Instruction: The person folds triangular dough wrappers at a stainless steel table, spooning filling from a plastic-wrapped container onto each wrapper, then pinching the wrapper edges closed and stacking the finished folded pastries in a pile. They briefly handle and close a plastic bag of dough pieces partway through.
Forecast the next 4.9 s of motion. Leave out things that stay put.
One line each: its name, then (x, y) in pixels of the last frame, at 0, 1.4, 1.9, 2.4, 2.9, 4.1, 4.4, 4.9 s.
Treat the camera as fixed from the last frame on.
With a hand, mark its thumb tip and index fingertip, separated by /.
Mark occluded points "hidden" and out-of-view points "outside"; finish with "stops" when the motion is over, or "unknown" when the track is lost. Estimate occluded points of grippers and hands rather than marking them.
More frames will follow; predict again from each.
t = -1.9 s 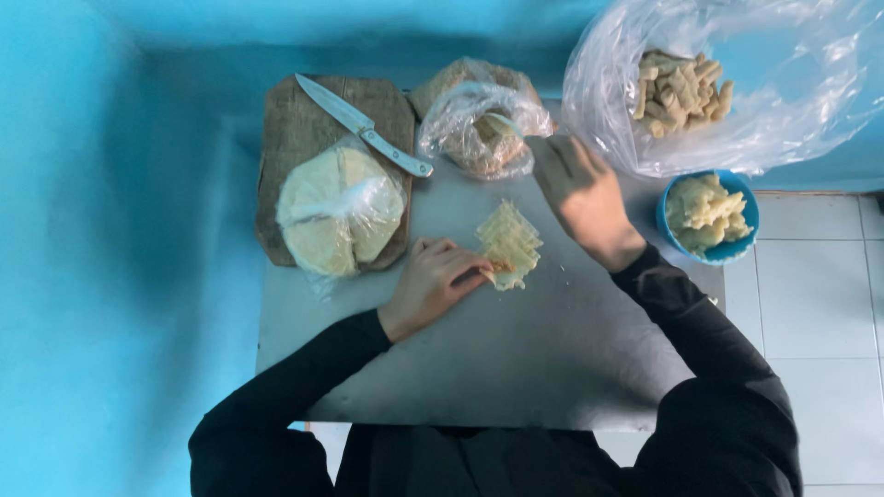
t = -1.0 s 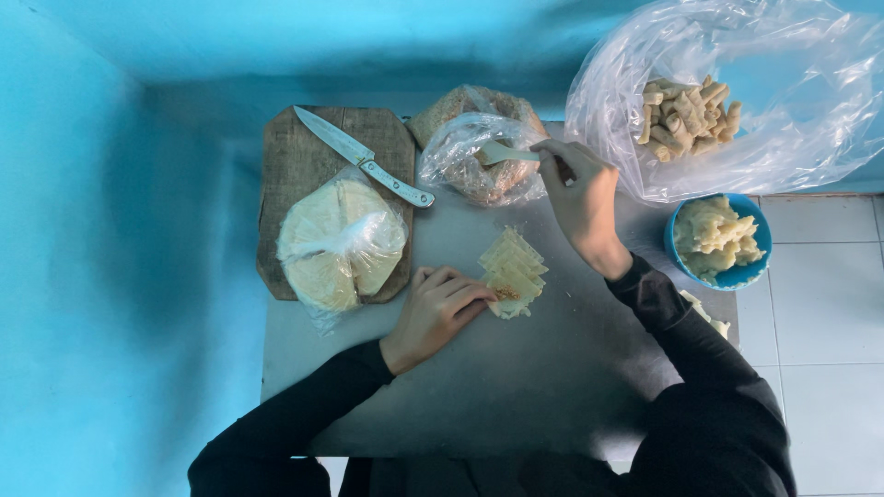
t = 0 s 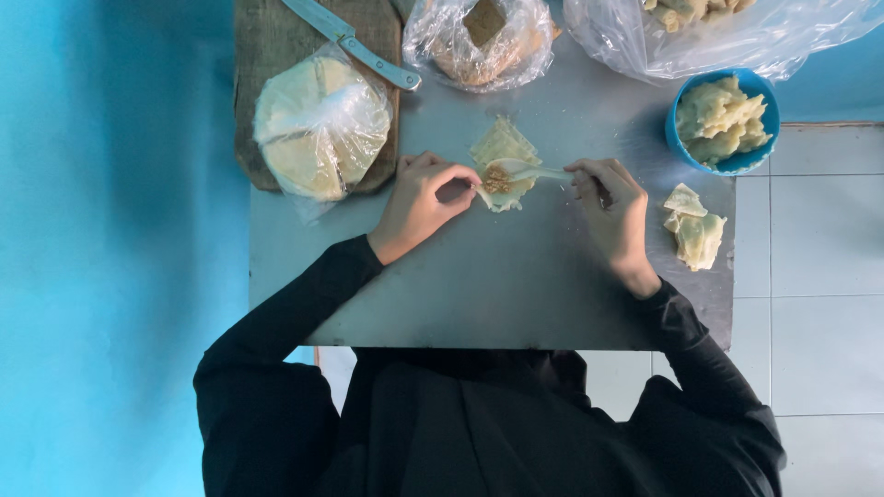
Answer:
pale plastic spoon: (532, 173) (564, 130) (480, 36) stops
left hand: (473, 194)/(474, 186) (480, 195)/(486, 183) (483, 195)/(491, 176) (480, 195)/(492, 179) (467, 204)/(488, 184) (467, 209)/(487, 188) (487, 220)/(488, 190) (490, 204)/(491, 191)
right hand: (581, 174)/(574, 166) (616, 164)/(610, 154) (528, 92)/(528, 71) (538, 192)/(529, 176) (523, 197)/(509, 179) (523, 216)/(511, 201) (516, 214)/(509, 197) (514, 198)/(509, 186)

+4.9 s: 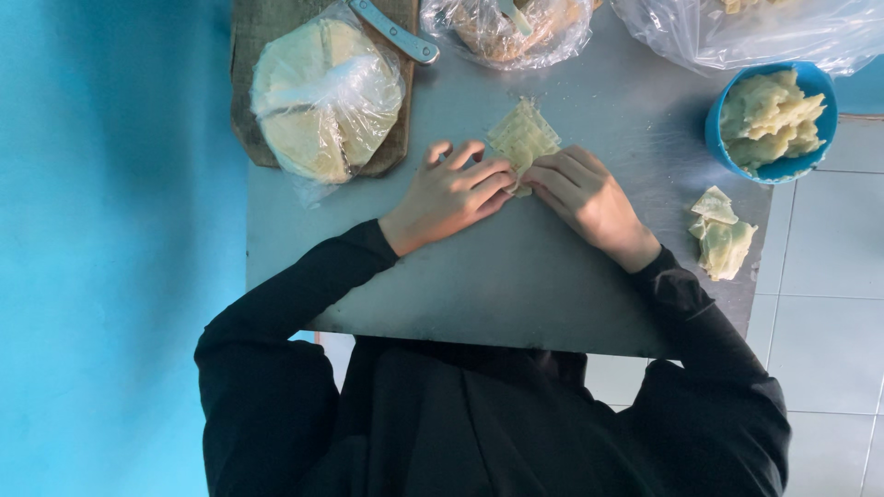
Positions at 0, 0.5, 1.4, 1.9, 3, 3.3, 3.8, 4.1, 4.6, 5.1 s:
triangular dough wrapper: (521, 178) (516, 174) (507, 170) (506, 169) (508, 159) (509, 157) (505, 154) (507, 158) (510, 151) (509, 146)
left hand: (507, 193)/(509, 180) (501, 183)/(504, 171) (491, 182)/(491, 170) (490, 181)/(489, 171) (497, 174)/(493, 162) (495, 163)/(486, 157) (497, 160)/(484, 153) (497, 170)/(491, 157) (498, 160)/(488, 152) (497, 160)/(496, 144)
right hand: (534, 190)/(529, 176) (527, 194)/(523, 177) (521, 193)/(520, 174) (520, 188)/(521, 174) (515, 174)/(519, 158) (519, 160)/(526, 153) (521, 168)/(512, 152) (519, 173)/(515, 155) (523, 155)/(520, 144) (518, 162)/(518, 143)

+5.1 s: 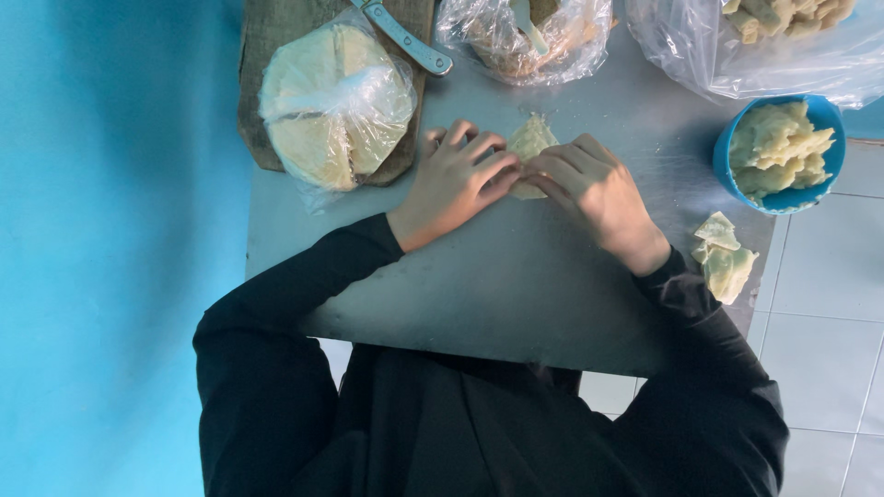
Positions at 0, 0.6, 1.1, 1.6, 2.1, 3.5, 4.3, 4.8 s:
pale plastic spoon: (529, 28) (529, 28) (529, 28) (529, 28) (529, 28) (529, 28) (535, 18) (584, 12)
triangular dough wrapper: (526, 168) (526, 159) (527, 149) (528, 133) (536, 105) outside stops
triangular dough wrapper: (529, 189) (529, 189) (529, 189) (529, 189) (529, 189) (539, 186) (546, 184) (546, 182)
left hand: (512, 181)/(513, 165) (513, 170)/(510, 158) (506, 161)/(514, 138) (498, 187)/(488, 166) (503, 186)/(501, 168) (510, 190)/(518, 179) stops
right hand: (535, 185)/(535, 167) (542, 175)/(531, 155) (545, 169)/(531, 149) (554, 156)/(535, 129) (562, 124)/(551, 93) (616, 76)/(627, 42) (571, 31)/outside (620, 36)/(606, 8)

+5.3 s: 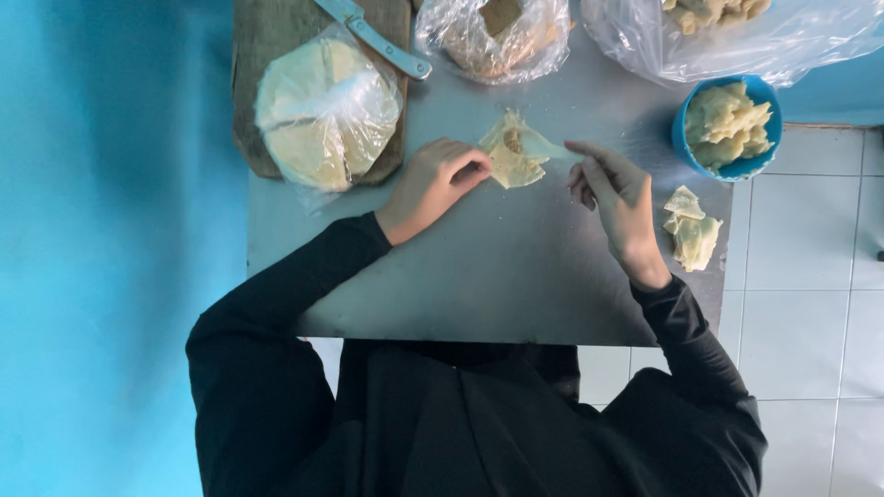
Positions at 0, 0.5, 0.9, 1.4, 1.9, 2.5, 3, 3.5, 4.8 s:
pale plastic spoon: (541, 146) (535, 161) (529, 172) (544, 160) (547, 160) (513, 28) (498, 32) stops
left hand: (484, 175)/(481, 166) (495, 171)/(486, 163) (494, 173)/(486, 165) (492, 174)/(484, 168) (493, 172)/(486, 161) (495, 173)/(495, 157) (491, 177)/(500, 164) stops
right hand: (590, 160)/(571, 144) (584, 198)/(558, 171) (566, 226)/(543, 191) (583, 182)/(565, 164) (595, 170)/(569, 159) (532, 58)/(545, 23) (547, 177)/(541, 160) (539, 175)/(537, 161) (541, 190)/(523, 170)

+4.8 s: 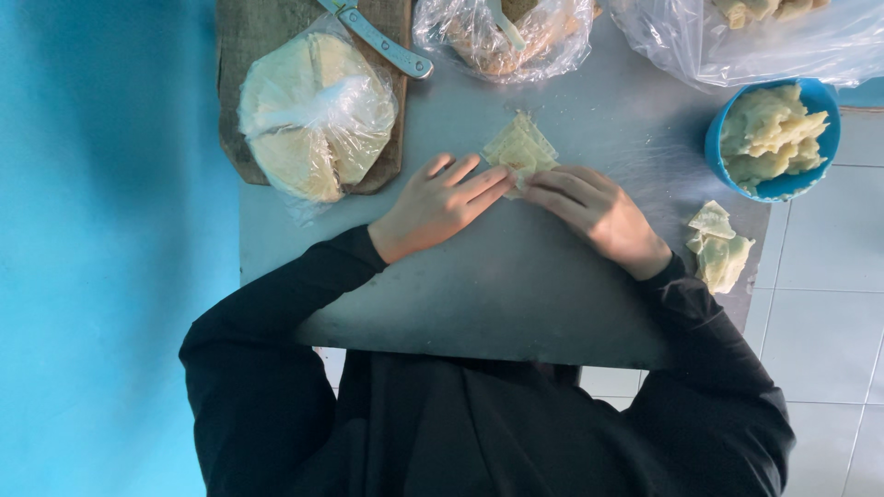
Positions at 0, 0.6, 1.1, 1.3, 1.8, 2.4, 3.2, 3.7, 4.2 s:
triangular dough wrapper: (519, 179) (520, 174) (516, 176) (518, 175) (516, 177) (519, 177) (519, 171) (520, 161) (521, 150)
left hand: (481, 194)/(506, 174) (506, 194)/(499, 184) (503, 184)/(504, 148) (505, 183)/(511, 154) (494, 184)/(503, 177) (507, 183)/(501, 176) (503, 182)/(500, 172) (504, 166)/(496, 161) (508, 160)/(507, 152)
right hand: (546, 210)/(527, 189) (532, 191)/(535, 175) (531, 186)/(542, 169) (531, 185)/(540, 172) (539, 189)/(528, 176) (533, 182)/(531, 171) (541, 183)/(538, 169) (539, 166)/(541, 154) (537, 160)/(528, 145)

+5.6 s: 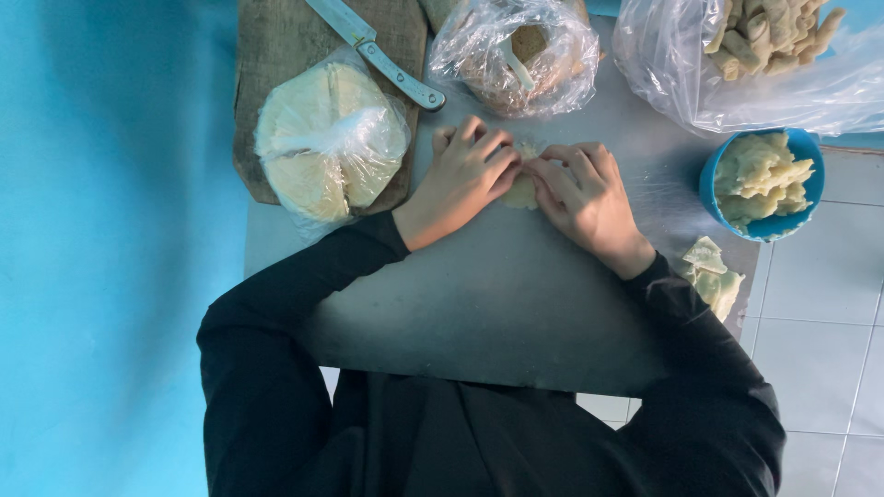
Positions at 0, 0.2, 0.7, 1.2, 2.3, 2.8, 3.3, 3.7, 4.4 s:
pale plastic spoon: (517, 65) (517, 65) (517, 65) (517, 65) (517, 65) (517, 65) (516, 40) (527, 47) (583, 150)
triangular dough wrapper: (524, 162) (522, 158) (525, 146) (533, 122) outside hidden hidden hidden hidden
left hand: (513, 174)/(516, 156) (509, 180)/(517, 146) (487, 204)/(494, 185) (486, 202)/(494, 181) (493, 193)/(515, 175) (488, 207)/(509, 193) (494, 202)/(511, 189) (487, 201)/(506, 190) (496, 204)/(500, 197)
right hand: (538, 183)/(531, 163) (544, 176)/(530, 151) (549, 166)/(533, 131) (544, 136)/(545, 111) outside (545, 102)/(573, 64) (534, 68)/(535, 47) (559, 59)/(554, 50) (642, 173)/(634, 159)

